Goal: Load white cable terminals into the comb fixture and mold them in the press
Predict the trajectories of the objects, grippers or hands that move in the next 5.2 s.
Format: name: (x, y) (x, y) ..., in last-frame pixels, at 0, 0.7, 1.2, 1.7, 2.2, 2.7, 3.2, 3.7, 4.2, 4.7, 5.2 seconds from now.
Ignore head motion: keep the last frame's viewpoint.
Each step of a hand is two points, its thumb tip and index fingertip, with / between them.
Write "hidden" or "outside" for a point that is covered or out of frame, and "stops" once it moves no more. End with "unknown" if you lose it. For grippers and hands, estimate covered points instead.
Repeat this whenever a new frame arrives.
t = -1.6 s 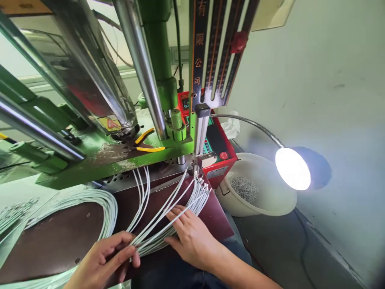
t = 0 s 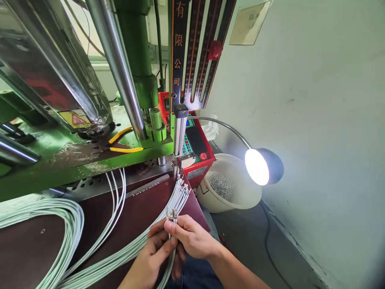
bunch of white cables with bare metal terminals: (170, 261) (144, 280) (141, 281) (144, 272) (137, 273) (149, 272) (153, 263) (159, 271) (158, 272) (157, 272) (159, 268)
flat metal comb fixture: (146, 188) (146, 188) (146, 188) (146, 188) (144, 193) (158, 212) (155, 210) (163, 207) (160, 210) (158, 209) (165, 205)
left hand: (175, 239)/(178, 257) (156, 232)/(163, 233) (150, 232)/(154, 232) (147, 226)/(156, 232) (150, 225)/(153, 236) (169, 229)/(164, 251) (172, 228)/(165, 251) (169, 231)/(168, 241) (169, 230)/(164, 250) (169, 223)/(168, 243) (157, 229)/(161, 245)

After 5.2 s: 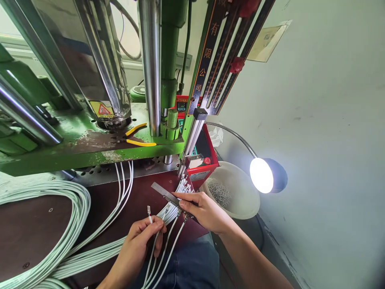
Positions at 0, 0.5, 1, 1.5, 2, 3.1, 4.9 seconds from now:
bunch of white cables with bare metal terminals: (162, 255) (162, 256) (160, 256) (160, 257) (164, 255) (165, 253) (152, 219)
flat metal comb fixture: (172, 198) (169, 201) (168, 202) (169, 202) (172, 201) (170, 201) (150, 184)
bunch of white cables with molded plugs: (122, 202) (122, 202) (122, 202) (122, 202) (122, 202) (122, 202) (124, 195)
left hand: (163, 220)/(164, 235) (161, 222)/(161, 235) (163, 222)/(162, 238) (166, 219)/(165, 236) (163, 218)/(162, 232) (166, 219)/(163, 230) (124, 160)/(128, 160)
right hand: (179, 204)/(170, 196) (175, 207)/(167, 200) (174, 206)/(166, 201) (175, 206)/(166, 199) (180, 206)/(169, 200) (179, 208)/(169, 199) (144, 171)/(143, 167)

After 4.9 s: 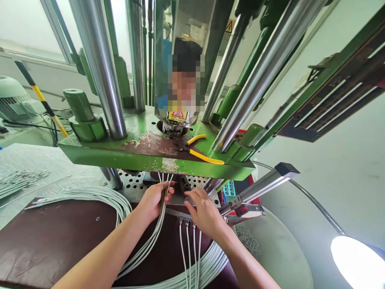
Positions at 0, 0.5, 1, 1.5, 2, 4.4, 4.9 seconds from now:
bunch of white cables with molded plugs: (160, 221) (160, 213) (160, 227) (156, 239) (173, 271) hidden hidden
flat metal comb fixture: hidden hidden (182, 191) (184, 215) (179, 204) (176, 203) (186, 205)
left hand: (170, 184)/(174, 184) (169, 183)/(172, 182) (171, 206)/(179, 204) (171, 205)/(188, 204) (183, 262)/(188, 259) unknown

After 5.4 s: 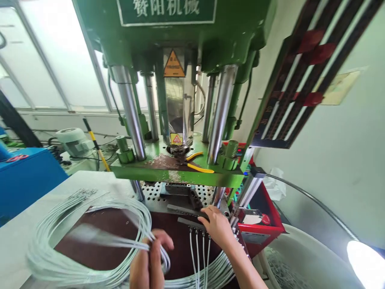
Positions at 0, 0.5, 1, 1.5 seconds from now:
bunch of white cables with bare metal terminals: (200, 261) (200, 261) (198, 272) (198, 255)
flat metal comb fixture: (195, 225) (195, 225) (194, 225) (198, 207)
right hand: (201, 217)/(200, 214) (203, 214)/(202, 209) (200, 228)/(198, 226) (204, 215)/(203, 211)

